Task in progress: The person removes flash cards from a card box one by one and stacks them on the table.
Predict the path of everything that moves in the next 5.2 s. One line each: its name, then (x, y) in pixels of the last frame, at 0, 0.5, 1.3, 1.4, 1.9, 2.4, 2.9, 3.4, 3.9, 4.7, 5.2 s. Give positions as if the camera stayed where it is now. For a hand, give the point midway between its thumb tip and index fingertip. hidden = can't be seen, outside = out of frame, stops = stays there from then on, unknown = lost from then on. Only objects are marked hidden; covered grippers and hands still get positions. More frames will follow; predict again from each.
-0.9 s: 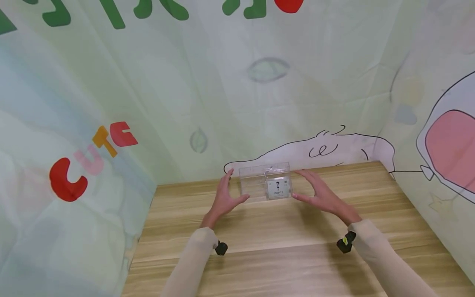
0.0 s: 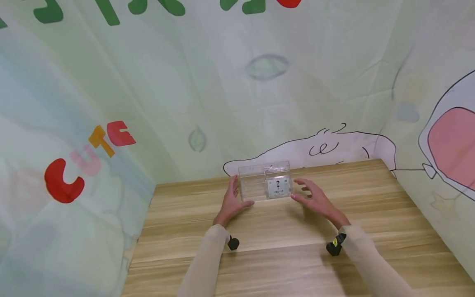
white 'aunt' flash card: (278, 187) (278, 187) (278, 187) (278, 187) (278, 187) (277, 189) (278, 188) (280, 186) (293, 192) (308, 214) (312, 220)
right hand: (283, 187) (280, 185) (278, 184) (278, 184) (278, 185) (278, 186) (276, 189) (277, 183) (285, 184) (299, 204) (302, 212)

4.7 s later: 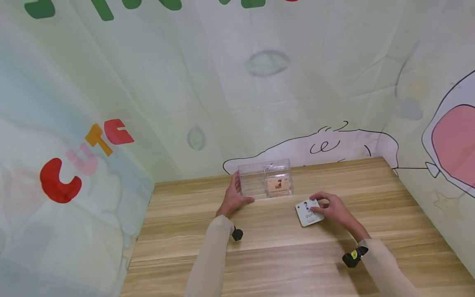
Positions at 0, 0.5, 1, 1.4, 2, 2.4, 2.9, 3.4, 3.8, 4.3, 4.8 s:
right hand: (300, 203) (303, 211) (303, 213) (303, 213) (303, 214) (299, 204) (287, 191) (279, 183) stops

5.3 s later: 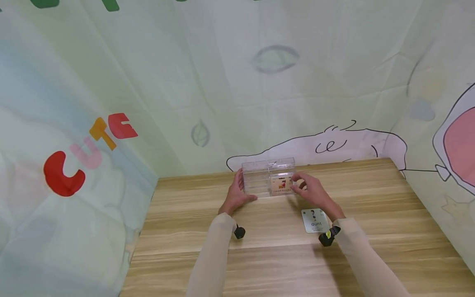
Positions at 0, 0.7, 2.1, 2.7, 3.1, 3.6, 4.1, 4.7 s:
orange 'read books' flash card: (281, 184) (282, 185) (282, 184) (292, 188) (298, 195) (307, 208) (314, 217) (316, 220)
right hand: (281, 183) (282, 182) (279, 182) (286, 183) (292, 191) (300, 201) (308, 208) (309, 213)

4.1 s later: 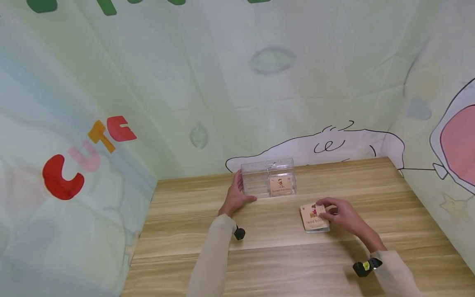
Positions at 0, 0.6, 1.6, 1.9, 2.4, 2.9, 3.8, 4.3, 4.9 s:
right hand: (307, 208) (308, 213) (306, 214) (306, 214) (306, 215) (306, 216) (306, 216) (303, 207) (291, 197)

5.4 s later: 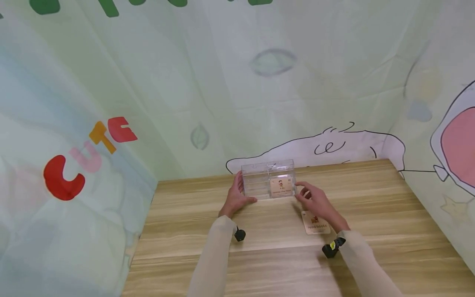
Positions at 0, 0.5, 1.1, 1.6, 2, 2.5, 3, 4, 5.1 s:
orange 'water the flowers' flash card: (281, 186) (281, 186) (281, 186) (281, 187) (281, 186) (281, 186) (282, 185) (300, 192) (314, 217)
right hand: (286, 189) (282, 183) (282, 183) (282, 184) (281, 185) (277, 187) (278, 184) (293, 187) (307, 208)

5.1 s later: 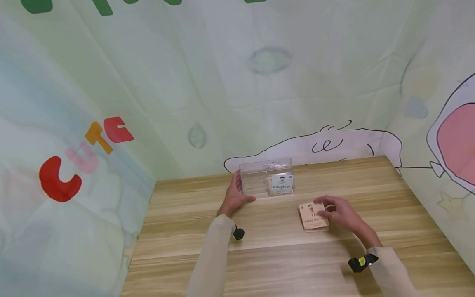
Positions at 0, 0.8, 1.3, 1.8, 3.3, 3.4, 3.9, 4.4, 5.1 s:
right hand: (306, 207) (306, 213) (305, 214) (304, 214) (300, 202) (298, 200) (290, 191) (282, 184) (280, 185)

